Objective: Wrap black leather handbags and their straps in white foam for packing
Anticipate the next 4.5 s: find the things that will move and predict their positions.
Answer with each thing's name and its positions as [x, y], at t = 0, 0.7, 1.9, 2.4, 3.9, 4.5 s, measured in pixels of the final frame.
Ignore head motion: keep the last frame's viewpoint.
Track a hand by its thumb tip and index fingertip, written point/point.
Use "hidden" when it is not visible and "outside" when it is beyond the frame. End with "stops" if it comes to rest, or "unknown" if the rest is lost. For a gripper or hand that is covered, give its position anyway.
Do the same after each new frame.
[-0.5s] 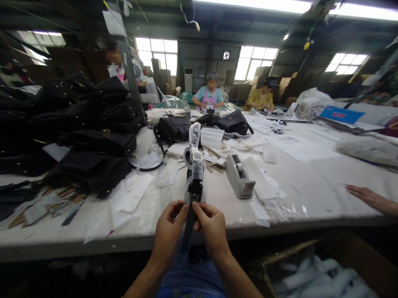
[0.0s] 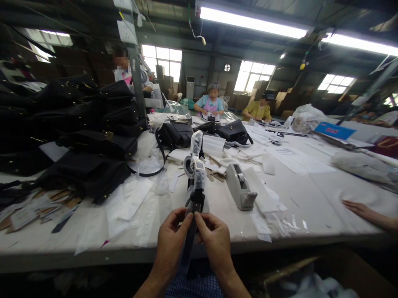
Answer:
translucent white strap sleeve: [189, 234] [189, 216] [182, 244] [189, 233] [187, 237] [182, 227]
left hand: [191, 214]/[189, 210] [185, 227]/[192, 214] [191, 220]/[191, 219] [195, 222]/[189, 219] [195, 219]/[192, 217] [194, 220]/[196, 217]
right hand: [195, 214]/[193, 219] [191, 211]/[190, 225] [191, 212]/[187, 226] [255, 185]/[253, 188] [224, 214]/[224, 202] [192, 213]/[198, 205]

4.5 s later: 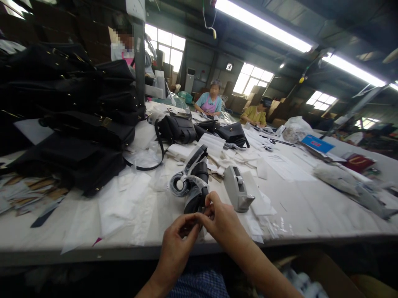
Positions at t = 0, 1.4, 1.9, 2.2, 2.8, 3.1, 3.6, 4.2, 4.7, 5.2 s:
black leather handbag wrapped in white foam: [197, 184] [198, 182] [198, 183] [198, 183] [191, 188] [189, 184] [188, 186] [197, 188] stops
translucent white strap sleeve: [188, 229] [189, 254] [189, 254] [193, 259] [187, 229] hidden hidden hidden hidden hidden
left hand: [201, 223]/[201, 219] [205, 225]/[204, 221] [205, 225]/[204, 225] [208, 227]/[208, 226] [195, 214]/[177, 207] [195, 201]/[182, 193] [167, 189]/[170, 175] [193, 156]/[195, 149] [140, 183]/[139, 183] [124, 195]/[123, 199]
right hand: [199, 215]/[206, 207] [204, 216]/[208, 217] [208, 218]/[210, 220] [200, 214]/[209, 218] [212, 167]/[210, 161] [199, 159]/[198, 157] [218, 174]/[215, 166] [210, 215]/[216, 200] [222, 233]/[224, 227] [198, 252]/[196, 245]

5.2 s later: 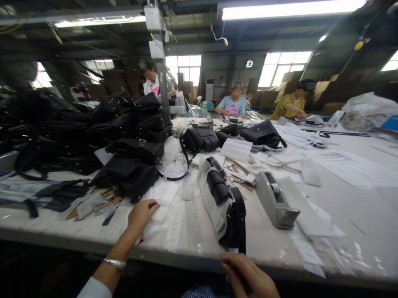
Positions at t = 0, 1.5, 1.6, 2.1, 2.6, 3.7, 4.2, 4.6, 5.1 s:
translucent white strap sleeve: [155, 211] outside outside outside [230, 286] [233, 289] outside [250, 283] [250, 291]
left hand: [158, 203]/[158, 207] [236, 257]/[237, 246] [243, 261]/[241, 250] [254, 282]/[252, 270] [233, 289]/[228, 282] outside/[227, 292] [241, 282]/[238, 276] [249, 265]/[239, 250] [250, 280]/[246, 277]
right hand: [226, 269]/[222, 261] [252, 271]/[247, 273] [253, 275]/[247, 278] [262, 293]/[256, 294] [254, 269]/[249, 252] [241, 268]/[235, 264] [253, 260]/[239, 253] [252, 280]/[252, 278] [255, 292]/outside

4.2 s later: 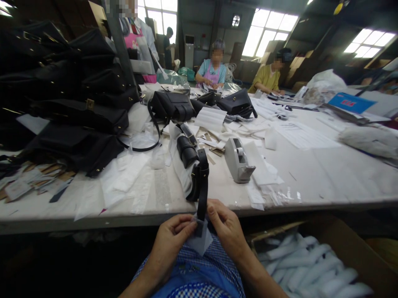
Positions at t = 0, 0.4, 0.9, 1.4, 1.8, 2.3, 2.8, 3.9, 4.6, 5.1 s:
black leather handbag wrapped in white foam: [189, 161] [190, 161] [189, 163] [190, 162] [190, 159] [189, 155] [184, 156] [182, 157] [183, 162] [182, 162]
translucent white strap sleeve: [200, 237] [206, 224] [206, 229] [210, 227] [207, 213] [203, 209] [186, 214] [175, 220] [178, 202] [179, 199]
left hand: [197, 224]/[197, 220] [206, 211]/[201, 202] [206, 222]/[205, 220] [208, 218]/[207, 217] [201, 200]/[202, 198] [197, 191]/[195, 187] [187, 197]/[184, 194] [172, 201]/[174, 199] [186, 199]/[179, 199] [186, 198]/[178, 199]
right hand: [208, 206]/[198, 204] [208, 221]/[209, 220] [210, 229]/[208, 234] [220, 215]/[212, 215] [213, 205]/[210, 204] [202, 185]/[199, 189] [189, 190]/[190, 197] [184, 188]/[183, 202] [249, 161]/[249, 158] [249, 155]/[249, 160]

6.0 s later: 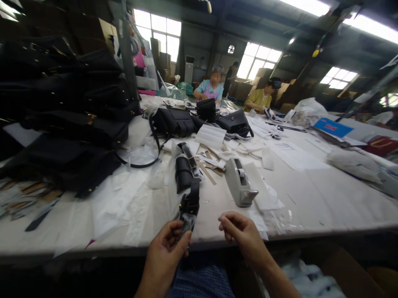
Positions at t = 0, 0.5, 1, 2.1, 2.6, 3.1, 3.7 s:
black leather handbag wrapped in white foam: [186, 179] [186, 178] [185, 179] [184, 183] [181, 178] [184, 182] [183, 188]
translucent white strap sleeve: [185, 232] [179, 237] [176, 260] [175, 271] [170, 290] [174, 266] [183, 234]
small piece of clear tape: [220, 219] [188, 220] [188, 230] [186, 228] hidden hidden hidden
left hand: [193, 233]/[185, 228] [192, 233]/[189, 232] [191, 235]/[187, 230] [192, 237]/[187, 240] [190, 239]/[184, 240] [189, 238]/[184, 241] [162, 194]/[162, 191]
right hand: [222, 218]/[221, 221] [185, 223]/[200, 221] [193, 235]/[192, 233] [192, 229]/[188, 235] [177, 231]/[178, 235] [203, 249]/[192, 246] [195, 172]/[196, 174]

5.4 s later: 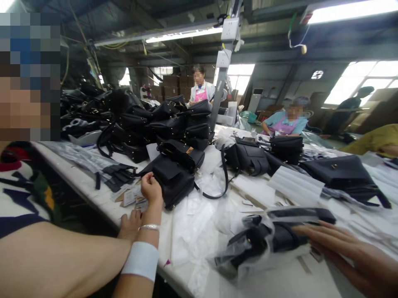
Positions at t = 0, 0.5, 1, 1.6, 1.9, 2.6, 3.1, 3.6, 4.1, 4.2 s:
black leather handbag wrapped in white foam: [271, 238] [256, 212] [256, 212] [256, 212] [256, 212] [251, 215] [286, 252] [317, 283] [317, 282] [312, 281]
translucent white strap sleeve: [227, 258] hidden hidden hidden hidden [215, 225] [242, 267] outside outside outside
brown paper hang tag with string: hidden hidden [156, 175] outside [313, 288] hidden hidden outside outside outside
left hand: [156, 172]/[152, 171] [152, 175]/[148, 174] [157, 153]/[155, 153] [276, 207]/[268, 199] [291, 209]/[281, 200] [227, 182]/[223, 180] [269, 230]/[256, 212] [307, 272]/[296, 255] [301, 270]/[290, 254] [299, 267]/[289, 255]

